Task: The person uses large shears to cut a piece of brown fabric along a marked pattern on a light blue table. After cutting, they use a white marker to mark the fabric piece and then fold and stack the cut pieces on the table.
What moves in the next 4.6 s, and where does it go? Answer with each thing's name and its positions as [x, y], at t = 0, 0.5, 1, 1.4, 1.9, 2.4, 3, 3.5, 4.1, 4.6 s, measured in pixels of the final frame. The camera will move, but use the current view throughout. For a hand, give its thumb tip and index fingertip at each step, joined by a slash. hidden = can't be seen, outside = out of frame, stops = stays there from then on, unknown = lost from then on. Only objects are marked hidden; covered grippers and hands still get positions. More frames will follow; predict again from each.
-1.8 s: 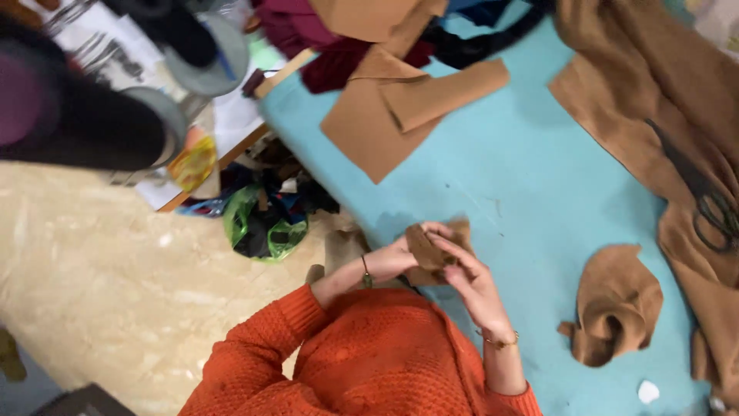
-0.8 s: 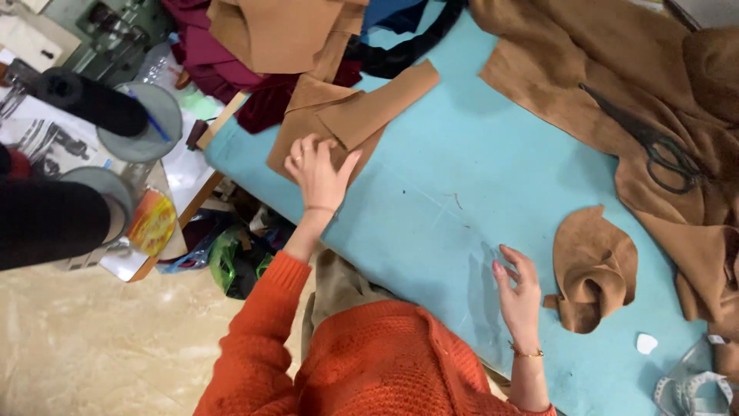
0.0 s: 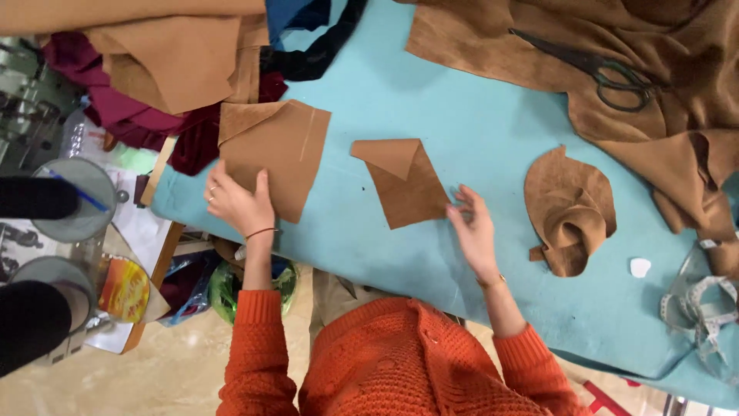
chalk-marked brown rectangular fabric panel: [275, 156] [356, 174] [513, 238] [536, 239] [556, 243] [564, 247] [610, 275] [443, 228] [424, 214] [264, 44]
small brown fabric strip: [402, 183] [510, 208] [555, 206] [575, 214] [591, 225] [584, 220] stops
left hand: [266, 176]/[222, 162] [358, 195]/[346, 170] [494, 214]/[484, 196] [503, 210]/[499, 192] [522, 199]/[528, 192] [520, 233]/[529, 194] [480, 215]/[486, 215] [389, 189]/[366, 168] [358, 162]/[349, 171] [165, 33]/[157, 47]
right hand: [450, 209]/[462, 187] [544, 215]/[550, 212] [611, 251]/[616, 238] [603, 241]/[615, 227] [658, 252]/[681, 237] [594, 237]/[597, 239] [698, 259]/[669, 265] [577, 232]/[576, 217] [534, 244]/[547, 235] [541, 250]/[554, 237]

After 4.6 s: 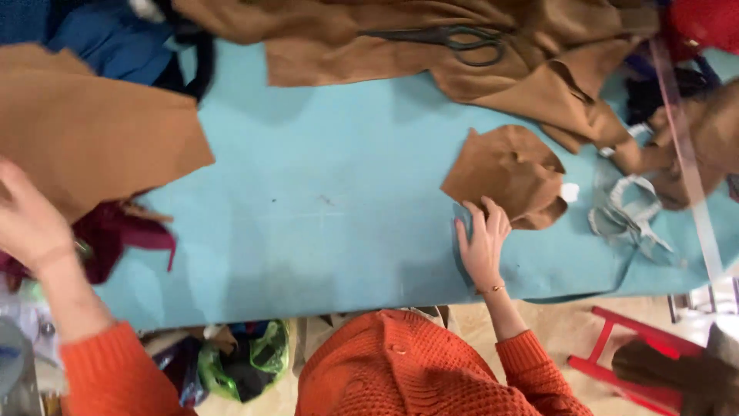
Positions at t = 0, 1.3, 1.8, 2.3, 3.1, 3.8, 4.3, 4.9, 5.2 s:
chalk-marked brown rectangular fabric panel: [104, 139] [120, 148] stops
small brown fabric strip: [497, 183] [503, 216] stops
white tailor's chalk: [569, 192] [569, 192] [569, 192] [569, 192] [569, 192] [569, 192] [569, 192] [583, 191] [444, 232]
long clear pink ruler: [684, 156] [684, 156] [684, 156] [647, 125] [655, 113] stops
bunched brown fabric offcut: [699, 144] [699, 144] [696, 140] [671, 85] [672, 90] [665, 97] stops
left hand: [2, 164]/[6, 178] [486, 194]/[485, 181] [488, 191]/[487, 173] [489, 190]/[487, 173] [489, 192]/[488, 173] [493, 188]/[490, 168] [490, 187]/[486, 172] [433, 222]/[431, 215] [425, 218]/[437, 218]
right hand: [460, 220]/[467, 203] [577, 211]/[589, 194] [727, 170]/outside [660, 92]/[668, 84] [722, 103]/[726, 117] [689, 161]/[731, 152] [647, 212]/[671, 198] [580, 188]/[599, 183] [454, 227]/[452, 216]

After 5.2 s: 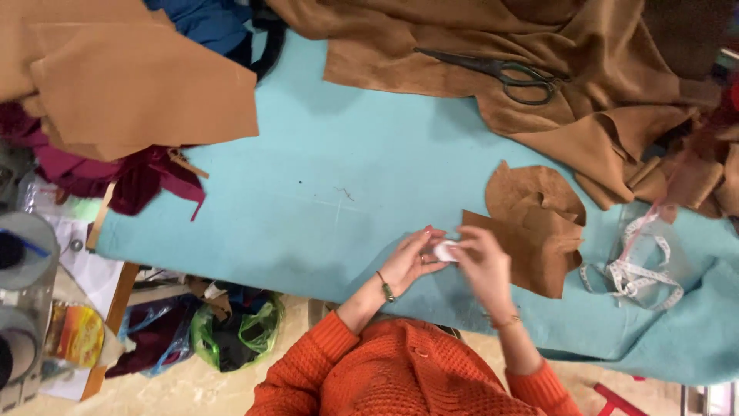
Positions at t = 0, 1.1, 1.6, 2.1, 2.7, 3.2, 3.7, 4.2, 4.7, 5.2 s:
small brown fabric strip: [525, 252] [525, 252] [525, 252] [525, 252] [525, 252] [525, 252] [525, 252] [525, 252] [506, 254] [519, 250]
white tailor's chalk: [446, 251] [342, 197] [345, 195] [339, 199] stops
long clear pink ruler: [681, 168] [565, 93] [385, 52] [409, 67] stops
white measuring tape: [637, 269] [637, 269] [637, 269] [637, 269] [628, 286] [684, 282] [467, 162] [357, 55] [336, 54] [340, 59]
clear plastic triangular ruler: [652, 252] [652, 252] [652, 252] [652, 252] [638, 256] [720, 221] [457, 143] [342, 45] [299, 51] [282, 51]
left hand: [431, 232]/[443, 236] [350, 199]/[339, 187] [351, 195]/[344, 184] [351, 195]/[347, 182] [354, 194]/[350, 183] [369, 192]/[355, 174] [370, 187]/[380, 167] [339, 34]/[340, 29] [300, 77]/[304, 84] [287, 176]/[296, 182]
right hand: [456, 248]/[457, 236] [571, 219]/[597, 196] [495, 107]/[511, 69] [581, 211]/[644, 198] [605, 260]/[625, 272] [659, 261]/[676, 257] [415, 195]/[418, 176] [468, 230]/[483, 209] [491, 242]/[514, 224] [481, 228]/[500, 213]

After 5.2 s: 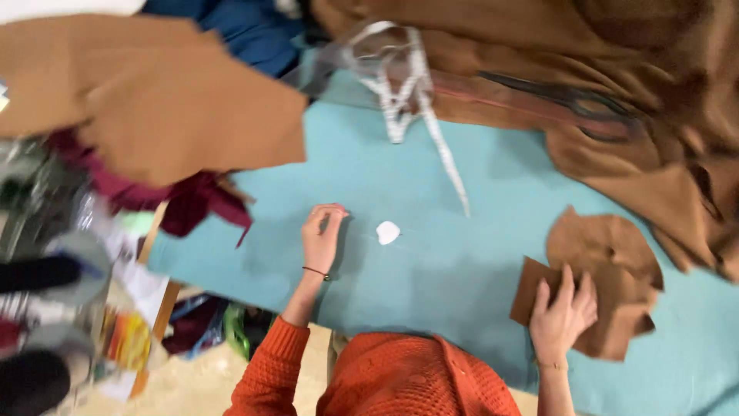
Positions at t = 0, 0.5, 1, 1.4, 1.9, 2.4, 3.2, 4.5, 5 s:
curved brown fabric pattern piece: hidden hidden hidden hidden hidden [146, 139] [434, 286] [433, 294] [433, 296]
left hand: [337, 211]/[346, 218] [330, 216]/[335, 211] [329, 216]/[335, 211] [317, 210]/[319, 204] [146, 119]/[88, 112] [181, 118]/[176, 136] [405, 315]/[397, 291] [421, 342]/[410, 348] [415, 347]/[414, 345]
right hand: [544, 283]/[568, 268] [544, 281]/[565, 268] [543, 281]/[563, 269] [544, 284]/[562, 271] [545, 279]/[563, 267] [534, 284]/[554, 271] [485, 297]/[484, 293] [505, 279]/[505, 277] [507, 278]/[508, 276]

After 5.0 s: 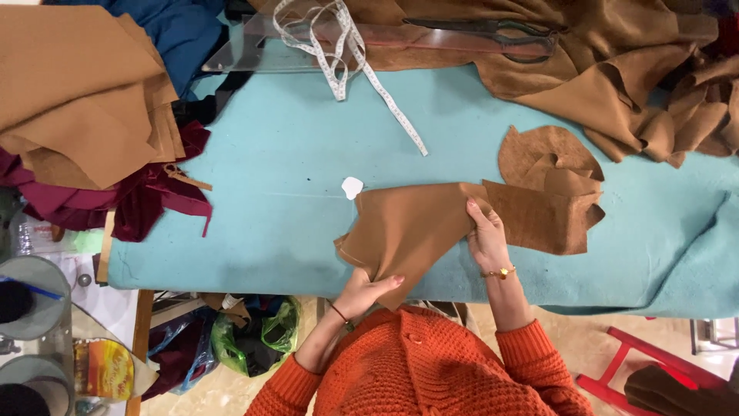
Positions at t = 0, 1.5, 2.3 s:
small brown fabric strip: [538, 216] [529, 216] [541, 190]
left hand: [400, 282]/[398, 282] [416, 222]/[418, 223] [546, 211]/[551, 173]
right hand: [470, 200]/[470, 199] [560, 221]/[597, 196] [697, 263]/[724, 234]

